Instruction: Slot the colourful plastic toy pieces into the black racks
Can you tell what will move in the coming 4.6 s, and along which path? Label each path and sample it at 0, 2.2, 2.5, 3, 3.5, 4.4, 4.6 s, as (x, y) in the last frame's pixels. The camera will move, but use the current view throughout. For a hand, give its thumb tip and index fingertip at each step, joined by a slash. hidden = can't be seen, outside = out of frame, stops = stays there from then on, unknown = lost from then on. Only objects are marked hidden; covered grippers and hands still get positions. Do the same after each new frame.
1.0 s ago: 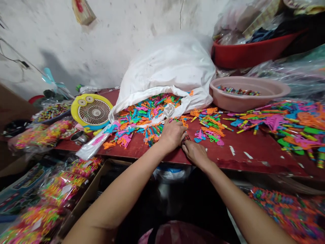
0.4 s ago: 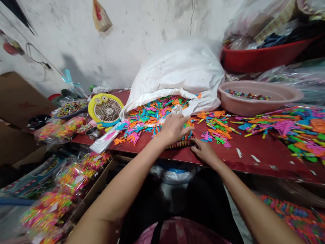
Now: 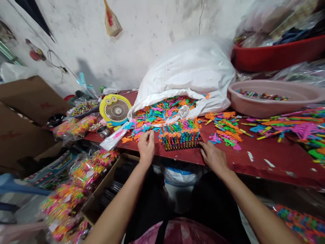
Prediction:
black rack filled with toy pieces: (180, 137) (181, 133) (181, 133) (175, 130) stops
orange and blue toy pieces: hidden (268, 135) (232, 141) (191, 147) (192, 143) (193, 149) (191, 148)
left hand: (153, 133)/(156, 133) (174, 154)/(172, 146) (179, 155)/(176, 145) (167, 147)/(168, 140) (161, 147)/(167, 141) (173, 159)/(172, 151) (172, 158)/(173, 152)
right hand: (202, 148)/(199, 143) (255, 133)/(263, 139) (223, 147)/(227, 148) (193, 151)/(197, 154) (187, 150)/(190, 152) (185, 152)/(184, 147) (182, 152)/(183, 146)

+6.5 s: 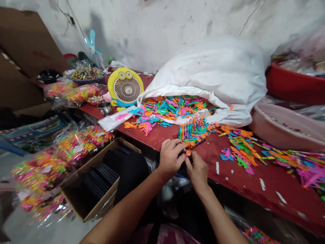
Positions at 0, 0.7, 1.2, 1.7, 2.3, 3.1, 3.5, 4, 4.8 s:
black rack filled with toy pieces: (193, 134) (200, 132) (196, 132) (195, 134) (194, 131) (192, 130) stops
left hand: (188, 152)/(188, 146) (193, 145)/(188, 144) (193, 143)/(191, 135) (194, 143)/(189, 138) (191, 140)/(190, 133) (183, 149)/(183, 146) (182, 144)/(182, 146) (182, 145)/(182, 146) (185, 146)/(180, 144)

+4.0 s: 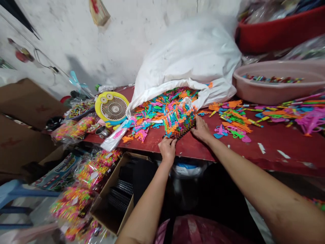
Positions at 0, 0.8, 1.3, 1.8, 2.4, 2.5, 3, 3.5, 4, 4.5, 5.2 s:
black rack filled with toy pieces: (179, 123) (179, 122) (179, 122) (178, 122) (179, 123) (178, 124) (179, 121) (178, 124) (177, 131) (176, 129) (184, 124)
left hand: (176, 139)/(176, 140) (179, 139)/(174, 139) (180, 132)/(173, 140) (178, 136)/(174, 141) (169, 129)/(168, 124) (169, 129)/(168, 124) (170, 132)/(165, 121) (161, 141)/(164, 135) (180, 159)/(179, 149) (195, 158)/(195, 147) (214, 147)/(211, 139)
right hand: (192, 128)/(193, 114) (189, 129)/(194, 113) (189, 128)/(193, 113) (189, 128)/(194, 114) (191, 128)/(193, 114) (191, 129)/(193, 113) (191, 129)/(194, 113) (193, 138)/(194, 125) (191, 147)/(183, 137) (243, 142)/(234, 135) (304, 127)/(317, 128)

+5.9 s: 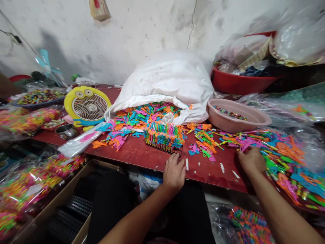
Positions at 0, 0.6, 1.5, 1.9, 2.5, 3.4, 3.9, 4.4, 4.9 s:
black rack filled with toy pieces: (164, 138) (164, 138) (164, 138) (163, 139) (163, 146) (177, 146) (171, 149) (166, 150) (168, 149)
pink toy piece: (245, 144) (224, 146) (188, 149) (186, 145) (192, 148) (185, 148) (185, 144) (184, 146) (183, 148)
left hand: (184, 167)/(185, 160) (182, 173)/(186, 166) (176, 160)/(175, 154) (152, 145)/(146, 135) (144, 160)/(138, 151) (180, 146)/(184, 140) (194, 148)/(192, 140) (192, 146)/(194, 136) (189, 143)/(188, 143)

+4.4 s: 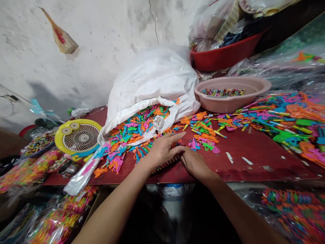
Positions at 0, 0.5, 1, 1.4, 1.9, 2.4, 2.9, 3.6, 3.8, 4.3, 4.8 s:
black rack filled with toy pieces: (160, 160) (162, 158) (164, 158) (164, 158) (163, 159) (164, 159) (163, 160) (162, 159) (164, 158) (165, 154) (168, 151)
left hand: (184, 148)/(184, 135) (181, 145)/(182, 145) (180, 145)/(182, 143) (179, 145)/(181, 145) (179, 148)/(184, 144) (178, 147)/(184, 139) (179, 147)/(184, 142) (180, 148)/(183, 143) (180, 148)/(181, 147) (181, 150)/(184, 151) (181, 150)/(183, 139)
right hand: (182, 154)/(180, 153) (180, 155)/(180, 155) (187, 156)/(182, 155) (182, 157)/(183, 160) (187, 158)/(181, 153) (187, 157)/(181, 151) (187, 158)/(181, 151) (181, 156)/(182, 160) (180, 157)/(180, 159) (230, 126)/(229, 126) (224, 124)/(220, 120)

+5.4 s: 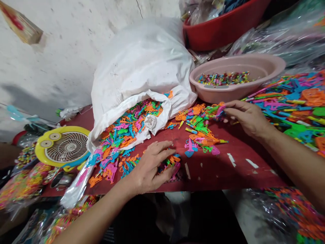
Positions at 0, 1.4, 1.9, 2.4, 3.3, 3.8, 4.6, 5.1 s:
black rack filled with toy pieces: (164, 168) (164, 166) (166, 166) (160, 172) (160, 172) (163, 173) (166, 171) (169, 173)
pink and blue toy pieces: (220, 113) (182, 128) (183, 130) (179, 134) (175, 129) (179, 139) (180, 143) (182, 144)
orange toy gun piece: (223, 107) (215, 167) stops
left hand: (175, 168)/(179, 153) (176, 175)/(181, 153) (174, 171)/(180, 151) (171, 144)/(174, 146) (172, 148)/(176, 145) (170, 151)/(174, 145) (170, 153)/(173, 145) (168, 159)/(171, 156)
right hand: (223, 110)/(220, 109) (181, 125)/(184, 128) (183, 130)/(183, 130) (186, 135)/(178, 135) (177, 132)/(178, 135) (180, 151)/(184, 146) (183, 155)/(185, 152) (185, 156)/(188, 155)

